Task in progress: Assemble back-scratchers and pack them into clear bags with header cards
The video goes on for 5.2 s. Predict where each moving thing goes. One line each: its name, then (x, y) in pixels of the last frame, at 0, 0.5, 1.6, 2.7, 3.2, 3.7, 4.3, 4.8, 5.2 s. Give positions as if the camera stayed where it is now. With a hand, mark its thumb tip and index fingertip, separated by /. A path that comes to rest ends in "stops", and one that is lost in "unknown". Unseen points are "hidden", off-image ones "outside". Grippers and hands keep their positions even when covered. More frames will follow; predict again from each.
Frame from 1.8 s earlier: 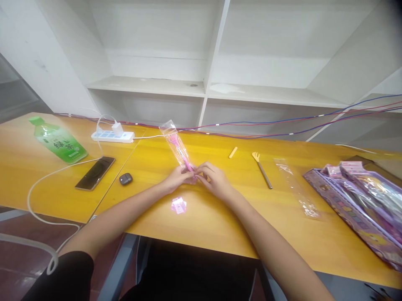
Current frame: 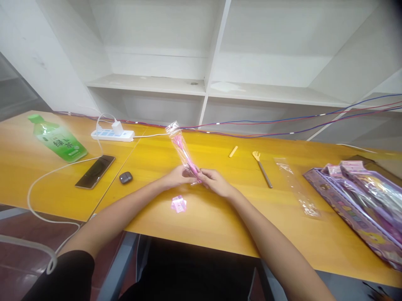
pink back-scratcher in clear bag: (183, 152) (185, 154) (186, 158) (187, 147) (180, 146) (190, 155) (192, 172) (170, 199) (170, 195)
pink header card: (179, 204) (179, 204) (179, 204) (179, 204) (180, 200) (209, 169) (221, 168) (200, 173) (193, 168)
left hand: (199, 181)/(199, 175) (199, 183)/(200, 172) (199, 175)/(196, 168) (192, 167)/(190, 164) (183, 154)/(182, 155) (191, 162)/(188, 161) (197, 174)/(186, 180) (196, 173)/(195, 170) (194, 173)/(192, 165)
right hand: (197, 174)/(200, 182) (197, 174)/(205, 181) (196, 175)/(200, 185) (199, 171)/(203, 183) (181, 210)/(178, 196) (209, 165)/(206, 157) (216, 161)/(215, 162) (191, 173)/(194, 178) (198, 172)/(201, 171)

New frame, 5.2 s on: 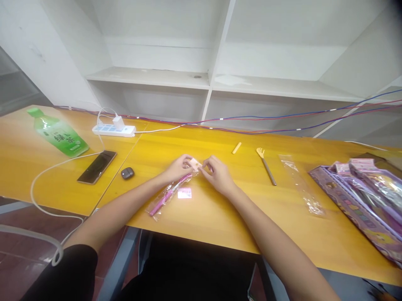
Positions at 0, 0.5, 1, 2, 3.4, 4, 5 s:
pink header card: (195, 164) (193, 165) hidden hidden (206, 158) (204, 160) (200, 165)
left hand: (196, 170)/(193, 161) (194, 170)/(197, 157) (195, 174)/(199, 160) (195, 175)/(199, 161) (196, 173)/(202, 160) stops
right hand: (200, 168)/(203, 168) (199, 169)/(199, 170) (201, 170)/(201, 172) (200, 169)/(200, 171) (211, 158)/(209, 158) (206, 160)/(206, 159) (205, 163)/(202, 161)

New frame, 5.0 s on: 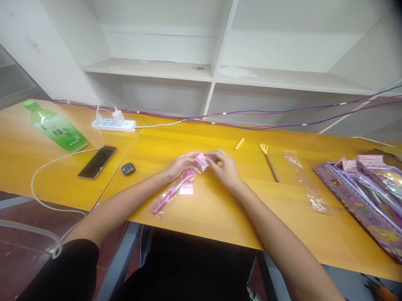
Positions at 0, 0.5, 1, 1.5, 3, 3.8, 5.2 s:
pink back-scratcher in clear bag: (177, 186) (177, 186) (176, 188) (177, 188) (198, 193) stops
left hand: (196, 161)/(204, 155) (195, 160)/(203, 155) (195, 159)/(204, 155) (193, 156)/(202, 151) (205, 166)/(201, 148) (198, 157)/(192, 158) (196, 161)/(193, 159)
right hand: (207, 158)/(204, 157) (209, 158)/(202, 157) (207, 161)/(199, 161) (208, 161)/(202, 162) (208, 158)/(205, 159) (217, 150)/(214, 159) (204, 163)/(207, 166)

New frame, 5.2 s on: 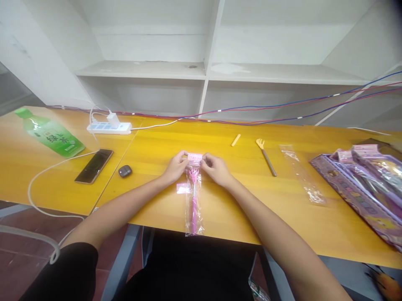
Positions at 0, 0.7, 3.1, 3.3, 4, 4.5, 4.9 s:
metal back-scratcher with yellow claw: (266, 157) (266, 157) (266, 157) (266, 157) (259, 154) (263, 156) (254, 155)
left hand: (192, 160)/(189, 159) (197, 161)/(193, 162) (184, 157)/(185, 152) (182, 157)/(185, 156) (186, 162)/(186, 159) (185, 161)/(187, 160) (181, 163)/(188, 161)
right hand: (200, 161)/(204, 165) (202, 162)/(205, 165) outside (309, 148)/(307, 150) (255, 155)/(260, 155) (259, 155)/(258, 154) (246, 153)/(245, 145)

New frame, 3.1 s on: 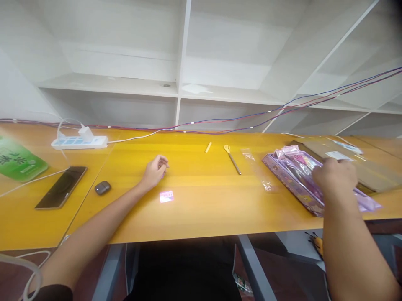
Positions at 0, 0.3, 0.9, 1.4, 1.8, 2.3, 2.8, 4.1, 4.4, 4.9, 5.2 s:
pink header card: (166, 196) (166, 196) (166, 196) (166, 196) (166, 196) (166, 196) (168, 203) stops
metal back-scratcher with yellow claw: (232, 160) (232, 160) (227, 159) (230, 160) (223, 160) (220, 160) (213, 159) (204, 159) (211, 158) (208, 159) (207, 160)
yellow handle sleeve: (209, 147) (209, 147) (209, 147) (209, 147) (209, 147) (209, 147) (207, 146) (176, 169) stops
left hand: (165, 167)/(166, 163) (163, 167)/(166, 166) (168, 172)/(167, 169) (166, 171)/(169, 170) (163, 173)/(169, 171) (172, 180)/(172, 179) (176, 182)/(176, 183) (176, 171)/(177, 169) stops
right hand: (311, 159)/(314, 157) (259, 152)/(258, 153) (225, 160)/(228, 160) (228, 159)/(227, 159) (218, 158)/(217, 152) (214, 157)/(210, 149) (210, 157)/(202, 151) (201, 157)/(193, 163) (217, 148)/(206, 158) (212, 150)/(205, 159) (209, 153)/(204, 160)

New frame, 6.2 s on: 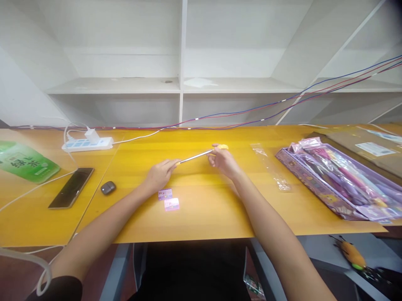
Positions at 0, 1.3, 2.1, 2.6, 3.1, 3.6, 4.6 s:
metal back-scratcher with yellow claw: (203, 155) (196, 164) (195, 166) (190, 169) (187, 172) (187, 173) (186, 176)
yellow handle sleeve: (176, 164) (171, 168) (171, 170) (174, 172) hidden hidden (154, 177)
left hand: (176, 166)/(180, 162) (166, 166)/(169, 167) (167, 167)/(170, 168) (170, 170)/(173, 171) (172, 172)/(175, 173) (173, 172)/(175, 173) (179, 178)/(178, 178)
right hand: (216, 147)/(214, 149) (210, 153)/(206, 160) (207, 156)/(201, 162) (199, 161)/(195, 166) (194, 165)/(191, 169) (193, 166)/(189, 169) (189, 177)/(190, 178)

